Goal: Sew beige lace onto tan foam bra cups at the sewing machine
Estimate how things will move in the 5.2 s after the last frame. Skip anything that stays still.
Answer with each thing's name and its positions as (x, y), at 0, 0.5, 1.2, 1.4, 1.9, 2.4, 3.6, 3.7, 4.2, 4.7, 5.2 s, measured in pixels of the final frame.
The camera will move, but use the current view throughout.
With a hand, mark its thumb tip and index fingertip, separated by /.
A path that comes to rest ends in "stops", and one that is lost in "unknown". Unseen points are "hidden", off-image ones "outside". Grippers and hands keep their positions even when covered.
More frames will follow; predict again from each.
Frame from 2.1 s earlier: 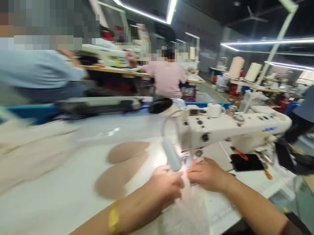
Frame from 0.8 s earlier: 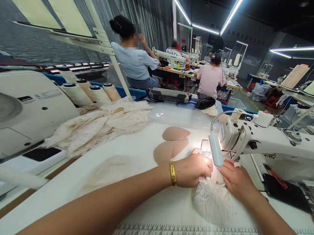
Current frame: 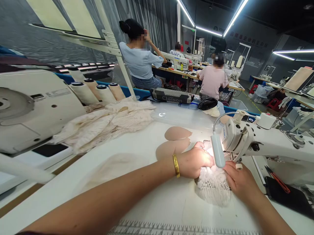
foam bra cup with beige lace: (213, 180) (213, 179) (220, 175) (217, 174) (213, 169) (211, 162) (211, 165) (216, 170) (215, 167) (213, 157) (207, 147)
beige lace piece: (113, 168) (113, 168) (113, 168) (113, 168) (113, 168) (113, 168) (113, 168) (113, 168) (113, 168) (113, 168) (92, 182)
left hand: (198, 168)/(202, 173) (197, 168)/(202, 172) (201, 185)/(205, 178) (198, 175)/(205, 178) (200, 164)/(207, 172) (200, 163)/(207, 171) (202, 167)/(207, 169) (204, 169)/(206, 170) (206, 175)/(202, 180) (211, 165)/(207, 167) (124, 161)/(122, 162)
right hand: (231, 172)/(223, 172) (231, 168)/(224, 165) (234, 170)/(228, 171) (235, 177)/(232, 184) (223, 171)/(217, 169) (225, 170)/(220, 167) (228, 169)/(226, 168) (227, 170)/(224, 168) (223, 176)/(217, 178) (223, 169)/(218, 167) (221, 182)/(216, 178)

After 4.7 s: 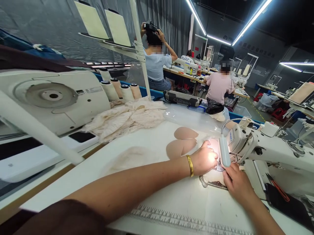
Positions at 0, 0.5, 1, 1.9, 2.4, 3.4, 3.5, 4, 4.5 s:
foam bra cup with beige lace: (216, 158) (211, 146) stops
beige lace piece: (132, 159) (115, 167) (165, 189) (192, 182) (192, 184) (192, 197) (203, 186) (194, 162) (207, 175)
tan foam bra cup: (179, 148) (179, 148) (179, 148) (178, 149) (181, 148) (195, 188) (199, 183) (205, 171) (211, 175)
left hand: (213, 166)/(210, 168) (138, 153)/(137, 154) (168, 178)/(163, 174) (183, 139)/(186, 136) (190, 135)/(185, 137) (203, 192)/(208, 178) (202, 179)/(201, 172) (200, 176)/(197, 183) (203, 175)/(200, 181)
right hand: (225, 171)/(220, 168) (221, 183)/(217, 180) (191, 184)/(191, 180) (206, 170)/(204, 178) (207, 170)/(207, 178) (210, 185)/(207, 189) (218, 182)/(212, 183) (214, 178)/(207, 182) (222, 183)/(212, 186)

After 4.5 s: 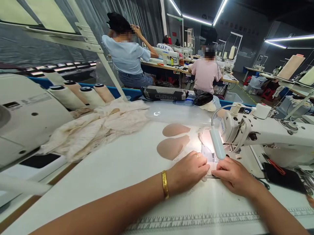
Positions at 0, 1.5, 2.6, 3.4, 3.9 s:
beige lace piece: (206, 168) (210, 165) (206, 175) (193, 186) (194, 183)
tan foam bra cup: (210, 167) (213, 163) (207, 174) (203, 200) (207, 198)
left hand: (202, 169)/(200, 175) (212, 160)/(210, 162) (194, 177)/(204, 169) (188, 171)/(194, 176) (199, 179)/(203, 178)
right hand: (222, 173)/(213, 178) (223, 164)/(218, 166) (211, 171)/(212, 160) (215, 204)/(222, 178) (216, 201)/(223, 174)

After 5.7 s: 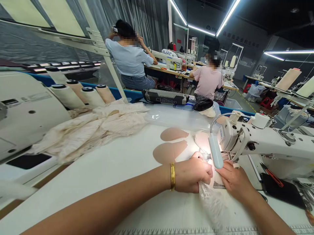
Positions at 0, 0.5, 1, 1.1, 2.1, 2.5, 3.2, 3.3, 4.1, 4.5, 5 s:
beige lace piece: (213, 197) (214, 195) (213, 189) (212, 189) (216, 174) (210, 173) (213, 176) (214, 175) (214, 171) stops
tan foam bra cup: (216, 176) (216, 176) (213, 171) (213, 171) (215, 170) (209, 170) (213, 174) (214, 174) (213, 169) stops
left hand: (201, 188)/(200, 190) (204, 184)/(199, 185) (198, 172)/(197, 179) (196, 171)/(196, 179) unknown
right hand: (225, 172)/(216, 175) (225, 171)/(216, 171) (222, 181)/(212, 184) (220, 185)/(212, 190) (227, 166)/(220, 163) (222, 175)/(214, 168) (225, 172)/(215, 172) (225, 173)/(214, 169) (225, 167)/(214, 160) (227, 165)/(223, 166) (227, 164)/(222, 166)

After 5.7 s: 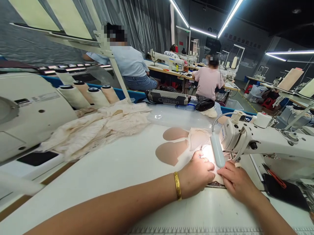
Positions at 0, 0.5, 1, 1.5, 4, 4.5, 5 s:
beige lace piece: (217, 172) (210, 157) (208, 153) (209, 156) hidden hidden hidden
tan foam bra cup: (216, 170) (210, 155) (207, 150) (209, 153) hidden hidden hidden
black scissors: (265, 198) (265, 198) (265, 198) (265, 198) hidden hidden (229, 208)
beige lace piece: hidden hidden hidden hidden (110, 116) (125, 148) (147, 193)
left hand: (205, 176)/(204, 181) (205, 151)/(207, 154) (206, 170)/(204, 171) (214, 170)/(212, 168) (104, 86)/(101, 96) unknown

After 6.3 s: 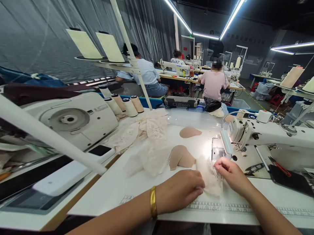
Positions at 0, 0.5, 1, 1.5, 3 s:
beige lace piece: (209, 175) (216, 182) (215, 182) (214, 178) (210, 176)
tan foam bra cup: (181, 157) (181, 157) (181, 157) (190, 145) (207, 166)
left hand: (200, 190)/(205, 192) (211, 167)/(214, 166) (203, 169)/(207, 169) (190, 149)/(189, 145) (198, 166)/(198, 165)
right hand: (216, 167)/(215, 171) (219, 186)/(217, 173) (224, 166)/(224, 171) (223, 164)/(222, 165) (221, 170)/(218, 171)

